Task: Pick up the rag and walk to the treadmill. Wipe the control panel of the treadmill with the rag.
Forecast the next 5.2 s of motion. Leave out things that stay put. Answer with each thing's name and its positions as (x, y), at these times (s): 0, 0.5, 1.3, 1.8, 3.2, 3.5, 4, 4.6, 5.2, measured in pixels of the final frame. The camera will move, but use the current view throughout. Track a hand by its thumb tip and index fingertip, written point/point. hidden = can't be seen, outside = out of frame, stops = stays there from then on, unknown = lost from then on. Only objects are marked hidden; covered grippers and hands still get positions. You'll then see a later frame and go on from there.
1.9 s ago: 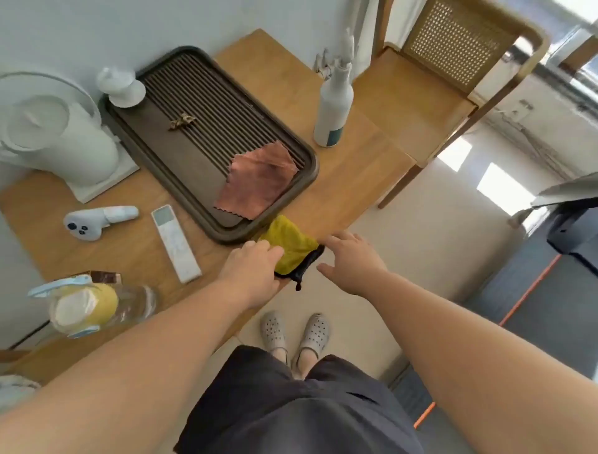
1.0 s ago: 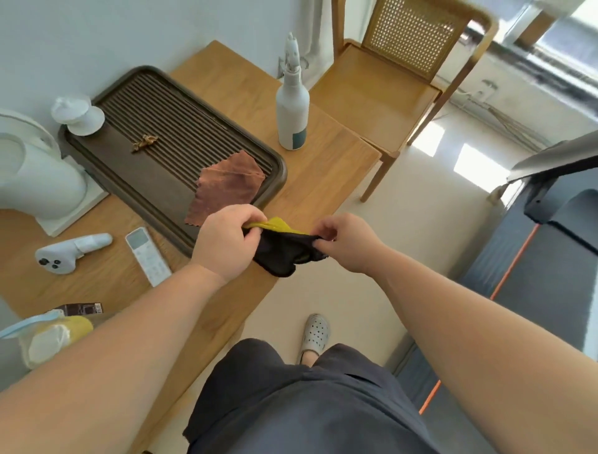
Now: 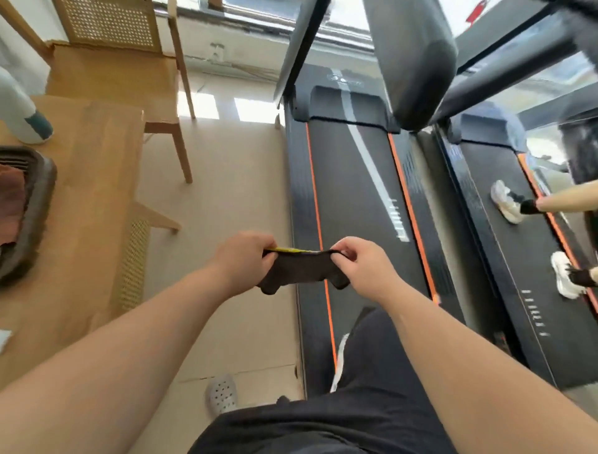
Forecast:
yellow and dark gray rag: (304, 267) (475, 224) outside outside outside outside outside outside outside
left hand: (273, 249)/(274, 250) (449, 213)/(451, 216) outside outside outside outside outside outside outside
right hand: (335, 257)/(331, 260) (492, 208)/(490, 207) outside outside outside outside outside outside outside

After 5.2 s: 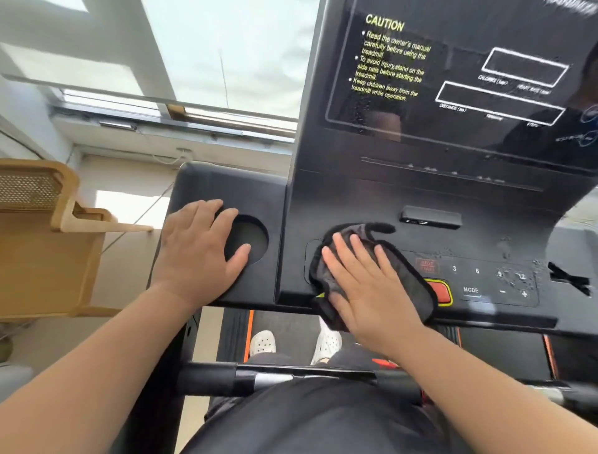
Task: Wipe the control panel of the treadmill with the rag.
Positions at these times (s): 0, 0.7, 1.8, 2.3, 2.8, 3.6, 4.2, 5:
yellow and dark gray rag: (370, 278) (366, 276) (346, 262) (397, 285) (371, 296) (422, 290) (503, 282) (506, 277)
left hand: (242, 247)/(228, 215) (242, 249)/(229, 214) (241, 251)/(228, 220) (285, 256)/(282, 241) (296, 249)/(298, 224) (356, 260)/(344, 238) (401, 262)/(379, 243) (403, 262)/(378, 248)
right hand: (332, 292)/(328, 253) (330, 291)/(327, 252) (297, 258)/(309, 215) (366, 284)/(387, 248) (342, 326)/(338, 278) (392, 300)/(397, 254) (481, 267)/(500, 228) (470, 259)/(486, 219)

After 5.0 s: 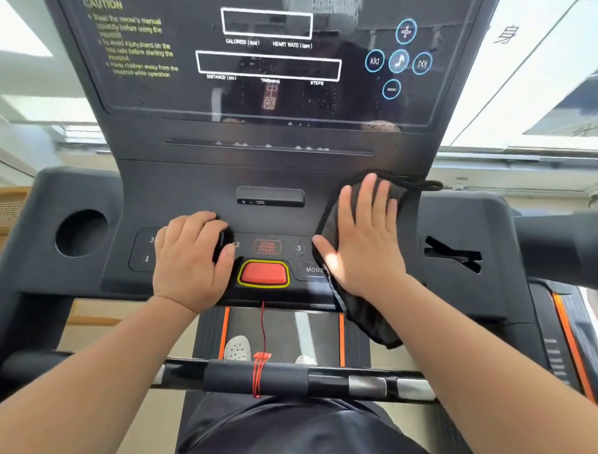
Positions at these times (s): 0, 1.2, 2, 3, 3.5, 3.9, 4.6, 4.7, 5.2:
yellow and dark gray rag: (366, 255) (365, 254) (378, 272) (341, 270) (235, 260) (287, 273) (299, 269) (306, 265) (267, 245)
left hand: (228, 243)/(219, 232) (225, 241)/(219, 234) (224, 243)/(219, 235) (222, 244)/(218, 235) (161, 232)/(165, 220) (168, 237)/(173, 226) (161, 233)/(172, 223) (157, 228)/(168, 217) (159, 228)/(167, 218)
right hand: (318, 236)/(348, 193) (319, 245)/(351, 195) (343, 282)/(320, 244) (306, 290)/(316, 235) (185, 299)/(215, 236) (225, 282)/(287, 232) (247, 244)/(309, 211) (268, 232)/(319, 201) (218, 237)/(206, 200)

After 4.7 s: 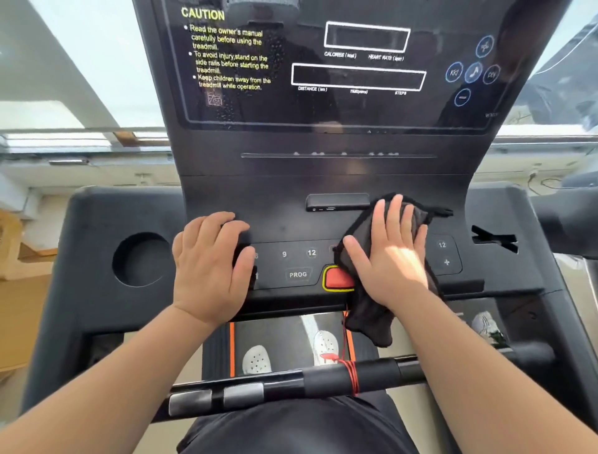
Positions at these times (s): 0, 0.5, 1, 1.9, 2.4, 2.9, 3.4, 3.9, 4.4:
yellow and dark gray rag: (385, 265) (344, 250) (376, 261) (306, 268) (243, 230) (261, 190) (239, 87) (298, 77) (303, 98)
left hand: (245, 246)/(242, 233) (245, 245)/(238, 233) (214, 241)/(219, 231) (187, 241)/(193, 221) (151, 183)/(155, 158) (161, 129)/(159, 87) (140, 102)/(158, 79) (134, 97)/(163, 76) (135, 61)/(142, 19)
right hand: (350, 237)/(381, 203) (295, 247)/(274, 212) (336, 274)/(329, 233) (263, 268)/(275, 220) (189, 231)/(176, 174) (232, 181)/(261, 110) (185, 60)/outside (269, 26)/outside (233, 131)/(212, 52)

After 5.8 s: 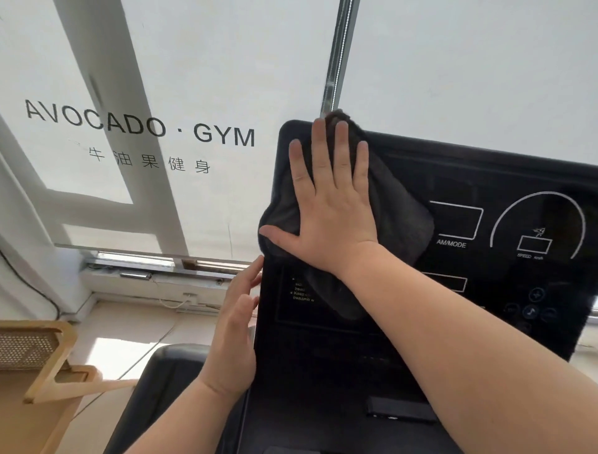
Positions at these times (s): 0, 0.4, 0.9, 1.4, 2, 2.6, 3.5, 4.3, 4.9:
yellow and dark gray rag: (346, 217) (362, 283) (374, 210) (379, 295) (341, 286) (441, 235) (477, 231) (535, 298) (537, 337)
left hand: (249, 284)/(267, 253) (241, 289)/(271, 266) (217, 288)/(268, 271) (223, 287)/(268, 269) (245, 287)/(268, 269) (268, 295)/(263, 255) (274, 284)/(266, 255) (419, 366)/(383, 302) (452, 380)/(423, 323)
right hand: (265, 224)/(299, 140) (291, 296)/(312, 221) (287, 228)/(324, 140) (314, 305)/(328, 234) (269, 299)/(279, 233) (370, 202)/(451, 149) (408, 193)/(481, 136) (454, 301)/(463, 238) (475, 332)/(483, 280)

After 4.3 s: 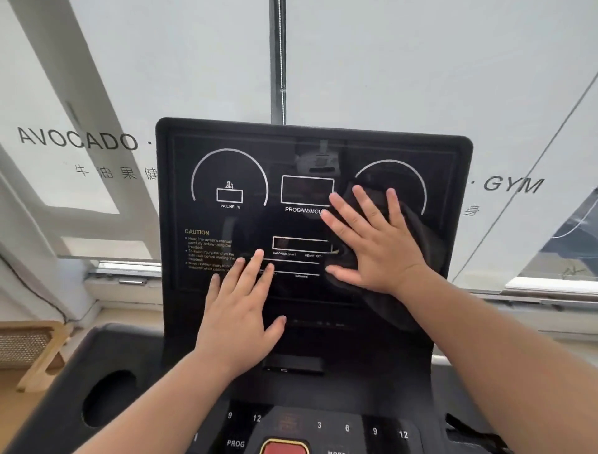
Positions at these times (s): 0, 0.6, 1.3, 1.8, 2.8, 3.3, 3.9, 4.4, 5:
yellow and dark gray rag: (391, 255) (405, 292) (430, 203) (415, 324) (390, 370) (319, 369) (299, 360) (333, 373) (309, 273)
left hand: (285, 316)/(268, 267) (323, 331)/(305, 285) (335, 312)/(323, 273) (317, 339)/(306, 303) (245, 364)/(233, 329) (230, 360)/(226, 328) (221, 356)/(225, 326) (216, 328)/(214, 304) (210, 284)/(195, 240)
right hand: (329, 263)/(327, 206) (354, 292)/(356, 244) (389, 179)/(415, 125) (382, 315)/(388, 275) (361, 362)/(350, 319) (289, 359)/(279, 313) (242, 365)/(256, 309) (315, 351)/(327, 304) (247, 280)/(250, 233)

